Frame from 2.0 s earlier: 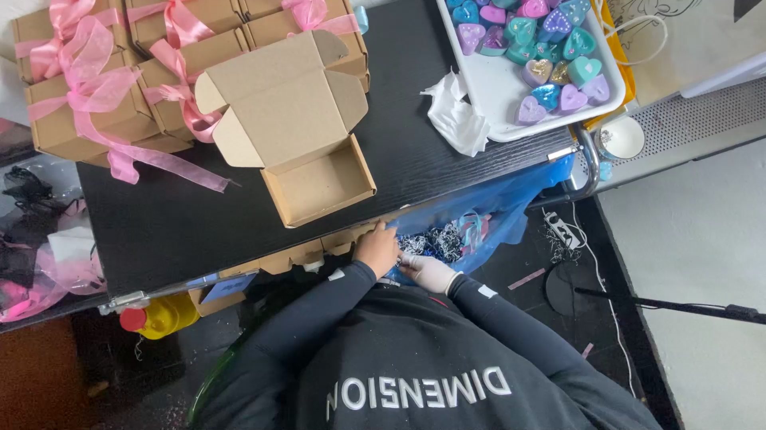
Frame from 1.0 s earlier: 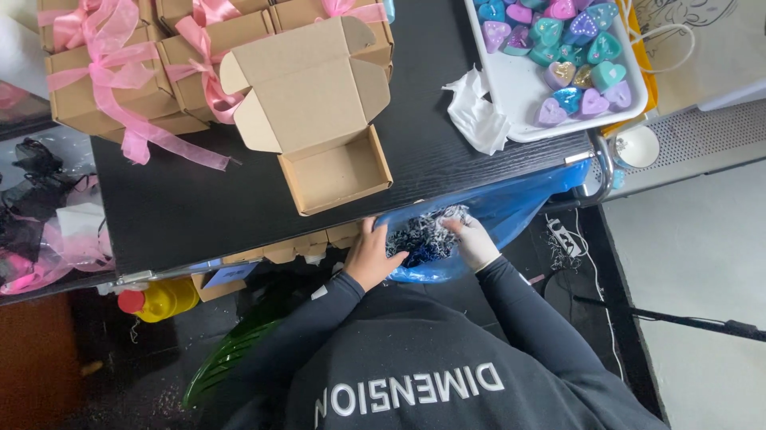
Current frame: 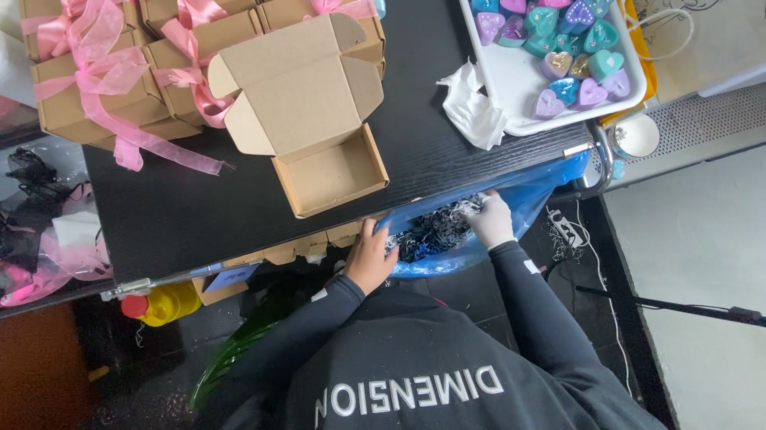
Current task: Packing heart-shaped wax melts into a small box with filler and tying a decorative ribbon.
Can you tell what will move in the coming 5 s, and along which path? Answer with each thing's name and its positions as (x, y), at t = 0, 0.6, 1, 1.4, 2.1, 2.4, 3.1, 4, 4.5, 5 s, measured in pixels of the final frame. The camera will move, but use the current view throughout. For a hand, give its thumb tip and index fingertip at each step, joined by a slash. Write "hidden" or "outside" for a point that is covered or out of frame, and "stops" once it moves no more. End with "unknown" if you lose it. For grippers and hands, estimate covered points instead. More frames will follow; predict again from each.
clump of shredded paper filler: (450, 222) (441, 224) (424, 230) (442, 219) (419, 230) (455, 215) (415, 231) (414, 231) (426, 231) (437, 223)
left hand: (397, 249)/(391, 218) (408, 249)/(393, 216) (409, 256)/(392, 229) (393, 249)/(388, 243) (400, 253)/(389, 244) (396, 250)/(390, 249) (419, 251)/(393, 219) (397, 245)/(391, 239) (391, 247)/(390, 243) (409, 256)/(397, 251)
right hand: (460, 215)/(470, 199) (450, 221)/(446, 210) (437, 226)/(421, 216) (467, 203)/(459, 195) (435, 212)/(420, 206) (464, 195)/(462, 182) (425, 223)/(408, 217) (418, 229)/(421, 220) (417, 231)/(409, 229) (436, 220)/(429, 209)

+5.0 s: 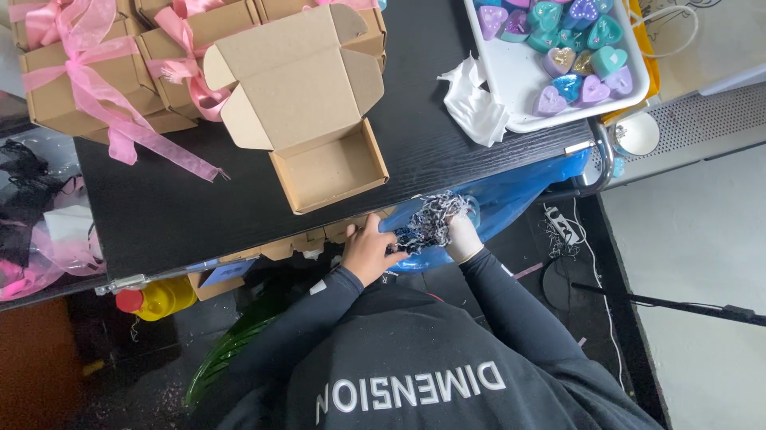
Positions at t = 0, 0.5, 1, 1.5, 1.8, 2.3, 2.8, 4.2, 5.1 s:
clump of shredded paper filler: (433, 221) (432, 223) (522, 228) (472, 249) (369, 278) (248, 315) (225, 280) (286, 233) (283, 164)
left hand: (405, 254)/(393, 249) (397, 246)/(391, 243) (391, 241)/(386, 235) (402, 237)/(415, 228) (343, 229)/(399, 242) (282, 290)/(294, 233) (200, 227)/(263, 198) (298, 200)/(331, 177) (300, 205)/(282, 189)
right hand: (433, 217)/(425, 207) (434, 221)/(423, 209) (536, 209)/(512, 212) (482, 236)/(465, 242) (363, 258)/(368, 248) (289, 308)/(257, 281) (268, 312)/(226, 297) (284, 237)/(260, 184) (352, 186)/(348, 171)

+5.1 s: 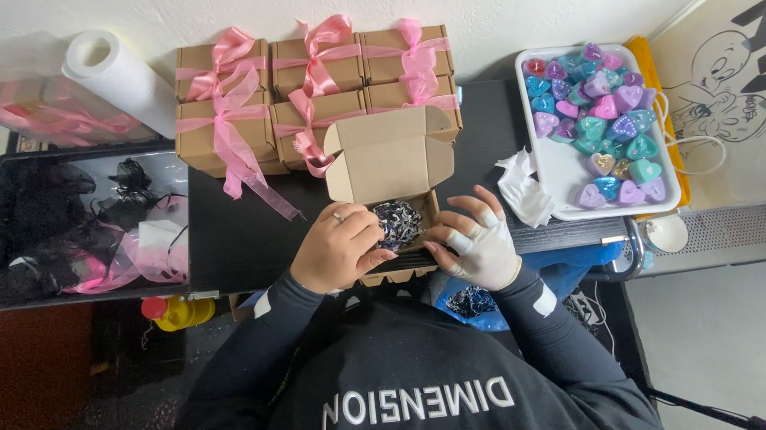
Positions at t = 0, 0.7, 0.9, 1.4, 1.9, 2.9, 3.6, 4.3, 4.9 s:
open cardboard box: (391, 193) (387, 194) (388, 194) (388, 189) (387, 187) (397, 176) stops
clump of shredded paper filler: (396, 223) (393, 221) (394, 220) (398, 216) (399, 215) (410, 207) stops
white tissue: (524, 189) (524, 189) (524, 189) (524, 189) (524, 189) (502, 188) (602, 156) (571, 173) (535, 186)
teal heart wax melt: (591, 128) (591, 128) (591, 128) (591, 128) (591, 128) (591, 128) (591, 128) (576, 147) (474, 213)
left hand: (393, 253)/(378, 238) (387, 274)/(369, 246) (383, 269)/(377, 234) (391, 277)/(388, 234) (401, 268)/(386, 242) (403, 254)/(400, 222) (406, 238)/(398, 215) (400, 236)/(397, 215) (397, 233)/(398, 215)
right hand: (429, 242)/(430, 231) (411, 272)/(419, 235) (413, 254)/(420, 226) (418, 266)/(419, 228) (418, 259)/(432, 228) (516, 218)/(508, 194) (593, 142)/(620, 145) (563, 145)/(600, 147) (521, 172)/(535, 164)

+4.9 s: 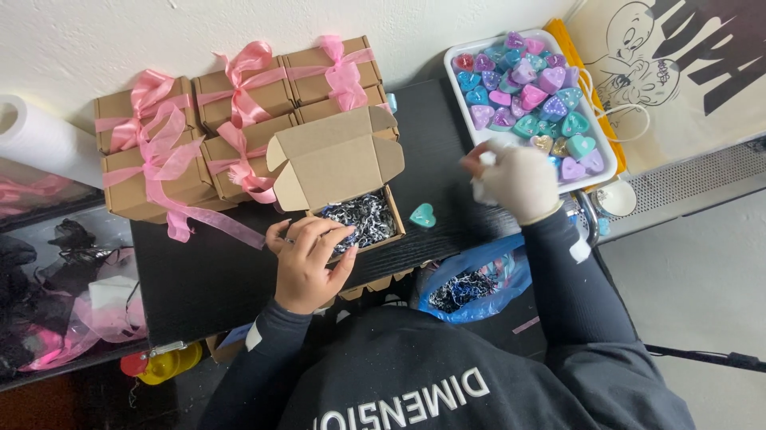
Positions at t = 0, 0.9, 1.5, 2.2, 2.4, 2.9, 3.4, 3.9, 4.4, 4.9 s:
white tissue: (485, 177) (529, 137) (530, 138) (479, 234) (490, 217) (479, 209) (407, 252) (423, 279) (447, 256) (423, 257)
teal heart wax melt: (423, 216) (423, 216) (423, 216) (423, 216) (426, 222) (437, 239) (400, 270) (392, 261) (424, 269) (418, 272)
pink heart wax melt: (531, 97) (534, 95) (532, 99) (445, 211) stops
left hand: (354, 249)/(351, 231) (352, 244)/(352, 230) (351, 242)/(351, 228) (421, 238)/(414, 212) (436, 232)/(431, 196) (440, 254)/(431, 215) (413, 276)/(391, 252) (400, 276)/(384, 247) (425, 286)/(413, 250) (412, 298)/(407, 261)
right hand: (465, 167)/(477, 157) (522, 102)/(553, 100) (522, 108)/(544, 106) (452, 227)/(463, 192) (473, 241)/(493, 189) (473, 223)/(474, 211) (406, 271)/(403, 256) (412, 287)/(411, 282) (437, 296)/(418, 241) (448, 281)/(404, 269)

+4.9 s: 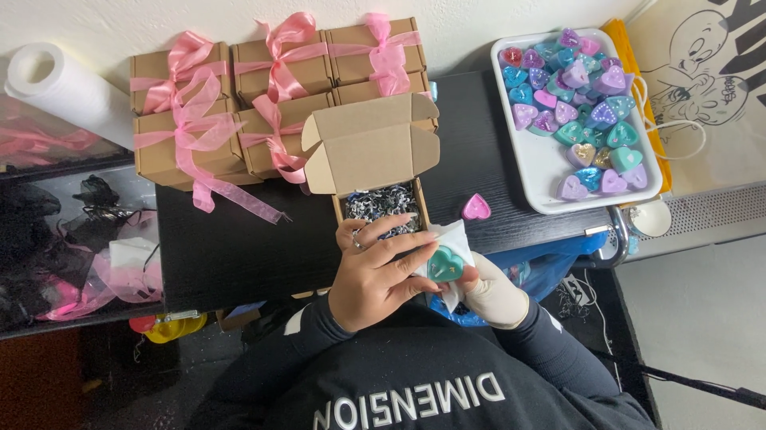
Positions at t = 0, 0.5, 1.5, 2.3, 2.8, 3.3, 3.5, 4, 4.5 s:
white tissue: (452, 248) (434, 255) (421, 231) (416, 225) (501, 221) (488, 206) (472, 243) (434, 273) (415, 273)
teal heart wax melt: (444, 264) (420, 277) (301, 229) (312, 222) stops
pink heart wax melt: (476, 208) (476, 208) (476, 208) (476, 208) (476, 208) (468, 200) (436, 240) (389, 295) (395, 287)
left hand: (436, 290)/(436, 251) (428, 308)/(424, 260) (317, 240)/(295, 223) (327, 235)/(305, 216) (327, 234)/(297, 203) (314, 238)/(279, 207) (333, 270)/(332, 260) (376, 305)/(397, 266) (394, 302)/(369, 228)
right hand: (473, 276)/(426, 259) (449, 270)/(422, 283) (401, 250)/(425, 189) (394, 268)/(406, 187) (464, 252)/(491, 206) (454, 213)/(476, 198) (436, 252)/(439, 216) (403, 323)/(418, 291) (402, 301)/(403, 263)

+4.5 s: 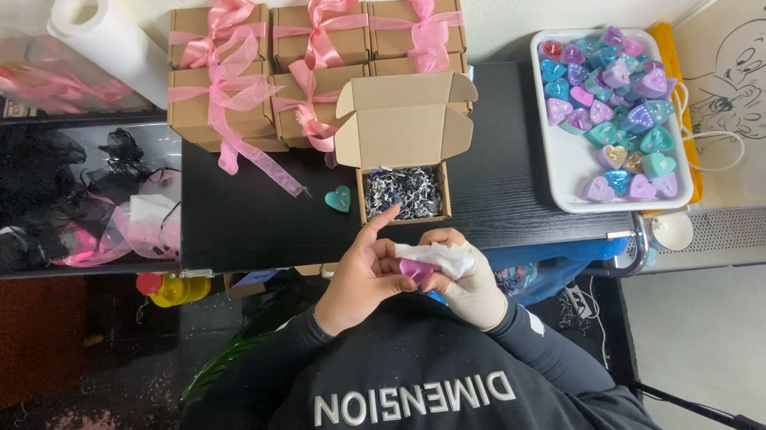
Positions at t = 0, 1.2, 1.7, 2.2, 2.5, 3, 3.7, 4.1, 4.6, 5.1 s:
white tissue: (439, 258) (447, 244) (443, 261) (443, 276) (521, 210) (485, 180) (524, 142) (523, 160) stops
pink heart wax melt: (415, 271) (418, 271) (434, 289) (423, 278) (377, 249) (355, 230) (338, 234) (341, 230) (354, 224) (354, 224)
left hand: (416, 284)/(397, 209) (425, 299)/(419, 256) (441, 318)/(440, 273) (435, 305)/(425, 259) (398, 271)/(381, 233) (371, 247)/(352, 217) (351, 250)/(331, 224) (352, 246)/(329, 216) (206, 208)/(200, 201) (103, 167)/(96, 167)
right hand: (424, 284)/(428, 247) (467, 256)/(432, 227) (453, 303)/(423, 301) (431, 289)/(413, 281) (509, 222)/(516, 203) (460, 218)/(490, 189) (477, 190)/(517, 163) (467, 214)/(463, 190) (442, 208)/(443, 208) (436, 203)/(433, 204)

